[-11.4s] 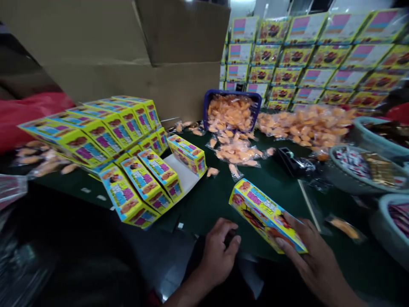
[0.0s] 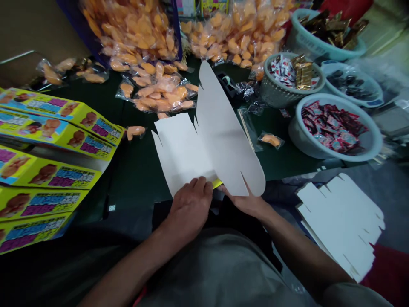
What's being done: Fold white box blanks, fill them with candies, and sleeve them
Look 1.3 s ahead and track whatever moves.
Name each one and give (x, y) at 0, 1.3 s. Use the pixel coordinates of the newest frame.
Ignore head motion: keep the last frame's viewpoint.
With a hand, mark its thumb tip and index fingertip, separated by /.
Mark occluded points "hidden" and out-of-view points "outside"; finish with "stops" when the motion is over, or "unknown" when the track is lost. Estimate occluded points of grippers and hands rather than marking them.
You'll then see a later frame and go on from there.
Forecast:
left hand: (202, 196)/(210, 193) (189, 200)/(202, 191)

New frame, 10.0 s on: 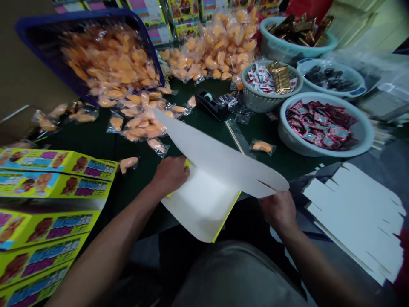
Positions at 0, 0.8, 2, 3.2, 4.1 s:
white box blank with yellow edges: (211, 183) (206, 181) (204, 178) (194, 170) (163, 176)
wooden sticks in clear wrapper: (236, 138) (236, 138) (236, 138) (236, 138) (231, 157)
left hand: (184, 168)/(184, 167) (182, 170)/(183, 159) (175, 182)/(179, 164) (166, 188)/(165, 171) (137, 194)/(126, 186)
right hand: (261, 185)/(253, 178) (230, 212)/(237, 194) (228, 205)/(235, 188) (225, 182)/(224, 176) (238, 189)/(241, 171)

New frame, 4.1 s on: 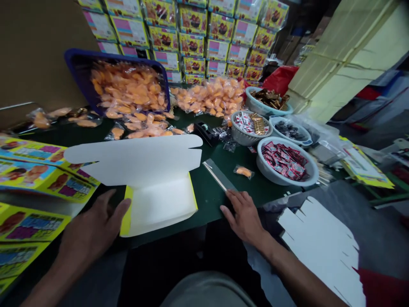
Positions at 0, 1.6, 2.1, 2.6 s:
white box blank with yellow edges: (153, 188) (144, 194) (149, 189) (156, 182)
wooden sticks in clear wrapper: (219, 177) (154, 208) (162, 204) (162, 204)
wrapped orange wing-shaped candy: (243, 171) (243, 171) (239, 171) (194, 235)
left hand: (126, 201)/(113, 193) (128, 251)/(147, 233) unknown
right hand: (222, 207)/(226, 191) (189, 189)/(183, 184) (241, 173)/(241, 175) (203, 229)/(195, 227)

